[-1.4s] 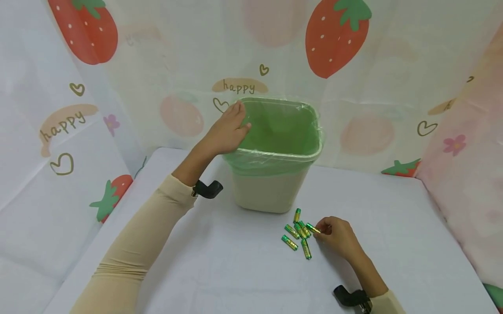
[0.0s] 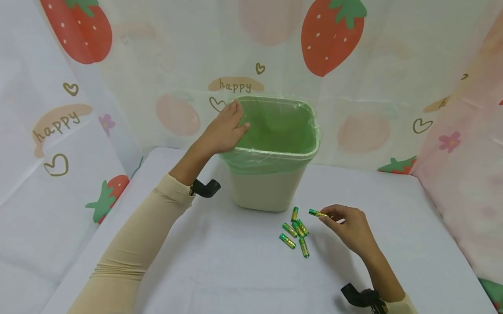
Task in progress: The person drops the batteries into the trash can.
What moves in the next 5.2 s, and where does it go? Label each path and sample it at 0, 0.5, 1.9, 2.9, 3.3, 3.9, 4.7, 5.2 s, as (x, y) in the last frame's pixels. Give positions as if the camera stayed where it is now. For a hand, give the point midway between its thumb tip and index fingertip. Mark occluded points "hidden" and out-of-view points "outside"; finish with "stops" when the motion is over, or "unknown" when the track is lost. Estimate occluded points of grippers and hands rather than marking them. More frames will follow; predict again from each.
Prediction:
green and gold battery: (318, 214) (316, 212) (301, 149) (281, 129) hidden hidden hidden hidden
right hand: (312, 212) (311, 209) (296, 150) (276, 128) (279, 122) (295, 126) (310, 146) (310, 168)

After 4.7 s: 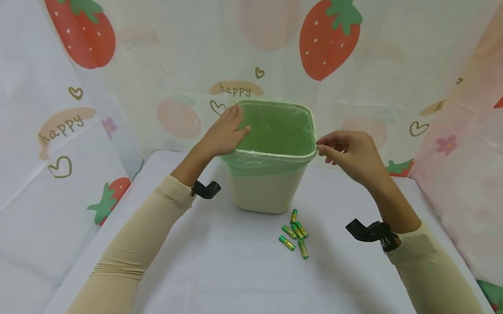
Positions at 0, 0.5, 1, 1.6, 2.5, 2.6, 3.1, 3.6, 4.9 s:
right hand: (308, 148) (308, 170) (304, 190) (302, 211) (297, 236) (296, 237) (296, 242) (296, 246) (298, 252)

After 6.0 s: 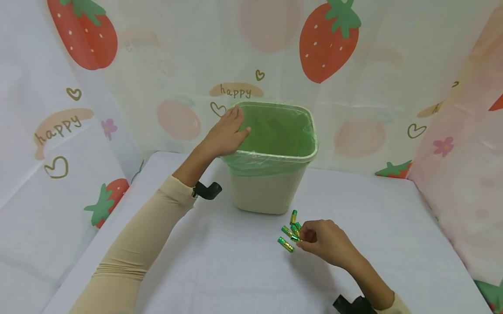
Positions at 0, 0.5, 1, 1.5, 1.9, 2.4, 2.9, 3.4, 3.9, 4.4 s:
green and gold battery: (299, 240) (300, 226) (301, 215) (300, 201) (296, 185) (288, 164) (284, 143) (275, 133) (270, 128) hidden
right hand: (294, 238) (294, 226) (295, 214) (293, 201) (289, 187) (283, 166) (279, 148) (269, 137) (266, 132) (272, 130)

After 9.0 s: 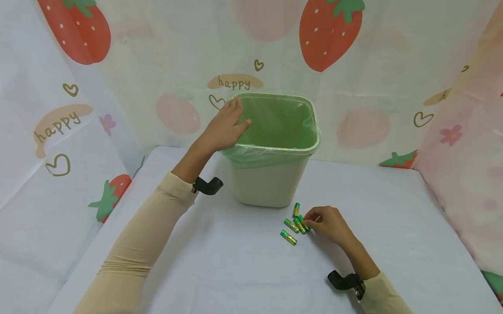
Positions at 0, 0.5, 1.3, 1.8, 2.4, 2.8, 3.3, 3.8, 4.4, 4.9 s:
green and gold battery: (303, 222) (303, 224) (305, 225) (307, 223) (308, 217) (305, 214) (304, 200) (303, 185) (300, 151) (288, 127)
right hand: (297, 218) (297, 218) (301, 223) (303, 221) (302, 216) (298, 213) (300, 200) (299, 186) (296, 154) (285, 133)

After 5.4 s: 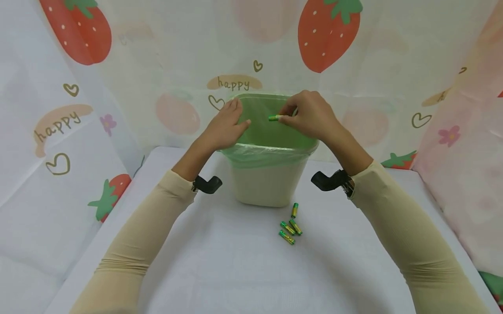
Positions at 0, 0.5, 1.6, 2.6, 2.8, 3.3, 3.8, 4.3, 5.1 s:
right hand: (275, 123) (269, 122) (282, 121) (305, 147) (306, 153) (301, 175) (294, 190) (291, 199) (292, 204)

